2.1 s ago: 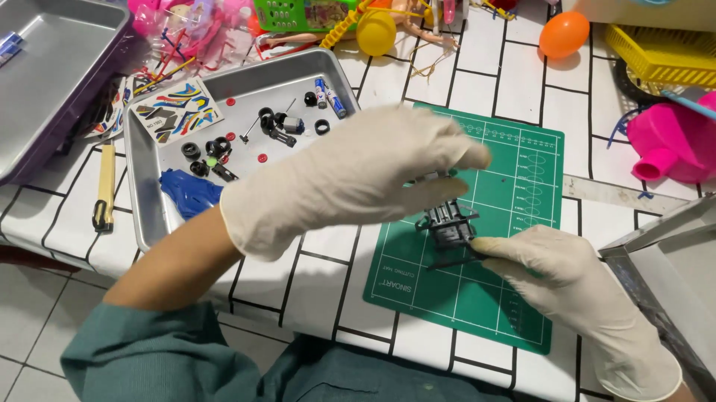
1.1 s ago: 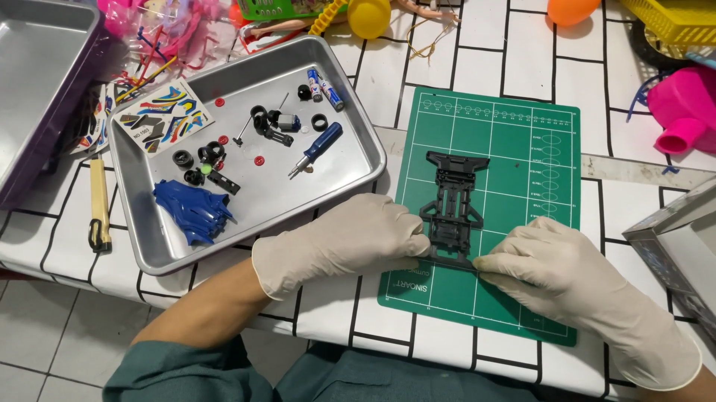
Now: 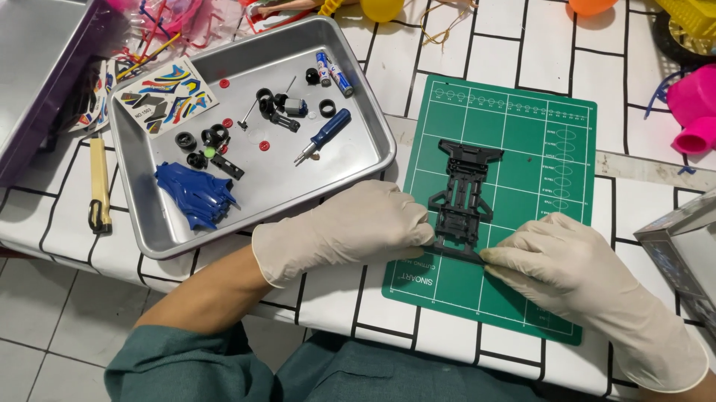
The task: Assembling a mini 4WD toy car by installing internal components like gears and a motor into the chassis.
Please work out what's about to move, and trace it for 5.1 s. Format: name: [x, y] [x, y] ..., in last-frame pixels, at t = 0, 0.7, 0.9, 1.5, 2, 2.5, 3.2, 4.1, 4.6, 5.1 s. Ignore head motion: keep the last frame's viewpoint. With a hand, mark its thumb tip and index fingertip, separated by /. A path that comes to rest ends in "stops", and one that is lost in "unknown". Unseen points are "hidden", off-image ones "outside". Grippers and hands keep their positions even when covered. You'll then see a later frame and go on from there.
small silver and blue motor: [295, 107] [295, 107] [295, 107] [295, 107] [295, 107] hidden hidden hidden hidden [479, 219]
left hand: [423, 242]/[406, 235] [425, 245]/[401, 238] [426, 244]/[405, 238] [424, 255]/[406, 237] [441, 265]/[403, 244] [332, 95]/[309, 106] [281, 120]/[305, 97] [273, 74]/[264, 88] [278, 102]/[286, 97] [534, 246]/[535, 236]
right hand: [489, 269]/[487, 255] [486, 270]/[489, 260] [487, 271]/[489, 261] [486, 274]/[487, 262] [487, 275]/[487, 259] [491, 272]/[490, 258] [491, 274]/[488, 255] [489, 274]/[488, 255] [490, 277]/[489, 258] [539, 235]/[571, 212]

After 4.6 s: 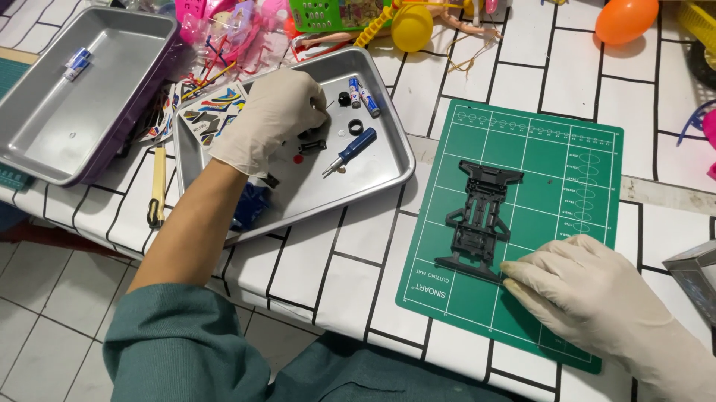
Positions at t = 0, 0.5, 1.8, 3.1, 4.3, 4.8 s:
small silver and blue motor: hidden [491, 228] hidden hidden [522, 88] [519, 92]
left hand: [317, 119]/[324, 115] [544, 254]/[547, 247] [503, 174]/[528, 159] [534, 86]/[518, 72] [533, 91]/[528, 70] [530, 95]/[533, 75]
right hand: [508, 291]/[507, 272] [553, 248]/[583, 225] [569, 187]/[561, 188] [546, 89]/[557, 72] [530, 102]/[543, 79] [530, 100]/[539, 82]

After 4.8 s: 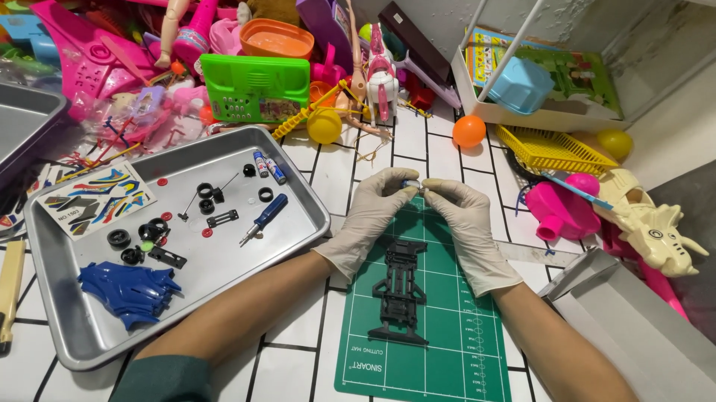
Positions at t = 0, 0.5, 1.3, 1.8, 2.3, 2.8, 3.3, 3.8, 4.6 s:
left hand: [420, 187]/[419, 172] [420, 191]/[420, 177] [421, 195]/[420, 180] [422, 193]/[422, 178] [417, 188]/[414, 170] [419, 188]/[412, 176] [415, 185]/[405, 177] [419, 188]/[411, 178] [420, 185]/[413, 180]
right hand: [421, 191]/[424, 178] [420, 193]/[424, 183] [422, 195]/[422, 189] [421, 194]/[423, 188] [414, 200]/[421, 190] [413, 198]/[420, 187] [410, 203]/[419, 191] stops

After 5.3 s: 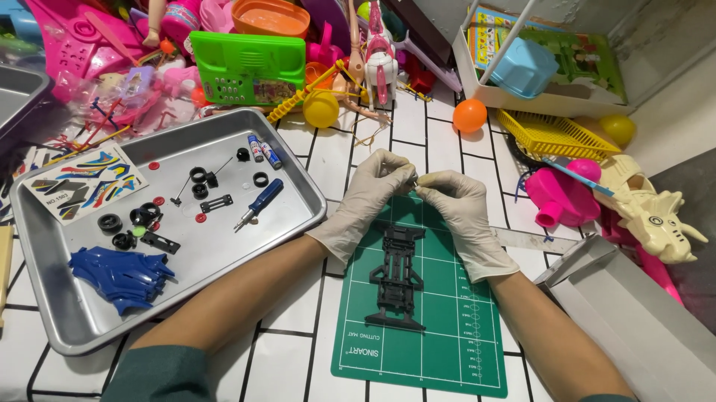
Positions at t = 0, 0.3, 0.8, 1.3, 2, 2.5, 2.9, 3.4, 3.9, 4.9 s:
left hand: [414, 165]/[407, 161] [415, 168]/[407, 163] [416, 169]/[407, 165] [419, 172]/[407, 169] [421, 176]/[406, 172] [422, 180]/[407, 174] [420, 179]/[406, 172] [418, 178]/[404, 174] [418, 179]/[403, 174] [411, 163]/[405, 156]
right hand: [410, 188]/[418, 178] [408, 187]/[417, 179] [408, 187]/[415, 181] [408, 189]/[416, 186] [409, 192]/[416, 190] [411, 192]/[415, 196] [413, 190]/[414, 197] [413, 188]/[413, 198] [413, 188]/[414, 198] [411, 183]/[418, 173]

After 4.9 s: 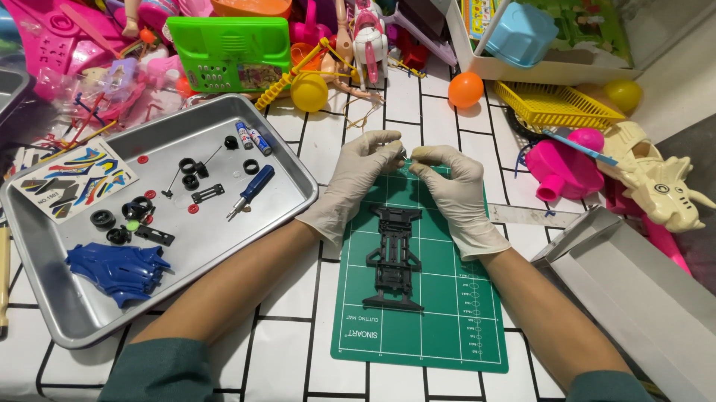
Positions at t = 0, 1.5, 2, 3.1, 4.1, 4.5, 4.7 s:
left hand: [405, 141]/[398, 135] [411, 154]/[401, 147] [415, 153]/[403, 147] [414, 160]/[398, 159] [415, 154]/[400, 154] [409, 147]/[399, 141] [409, 148]/[402, 144]
right hand: [405, 162]/[412, 151] [398, 176]/[409, 166] [396, 177]/[408, 167] [396, 184]/[409, 178] [396, 178]/[409, 169] [398, 169]/[409, 160] [397, 169]/[407, 162]

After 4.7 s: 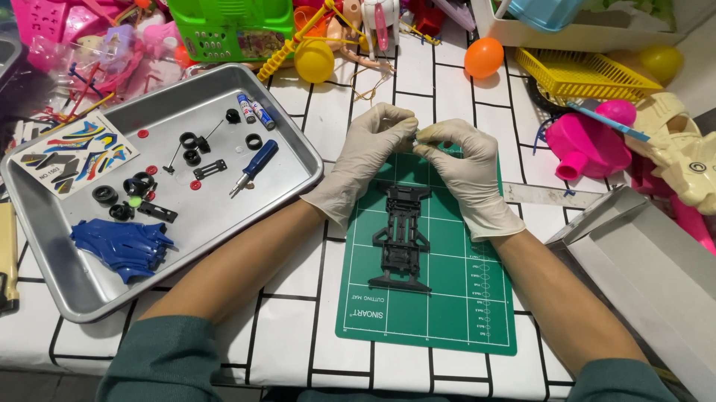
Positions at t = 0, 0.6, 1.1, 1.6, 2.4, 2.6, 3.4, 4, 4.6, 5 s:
left hand: [420, 120]/[413, 117] [422, 128]/[406, 112] [434, 132]/[427, 125] [433, 133]/[431, 129] [426, 121]/[424, 115] [427, 119]/[423, 115] [420, 117]/[421, 123] [422, 120]/[421, 124] [423, 135]/[414, 110] [432, 144]/[423, 106]
right hand: [407, 143]/[418, 135] [399, 158]/[413, 117] [403, 156]/[412, 133] [404, 149]/[413, 143] [402, 157]/[420, 112] [403, 158]/[417, 121] [412, 135]/[421, 116] [414, 136]/[424, 108] [399, 162]/[414, 117] [398, 160]/[412, 129]

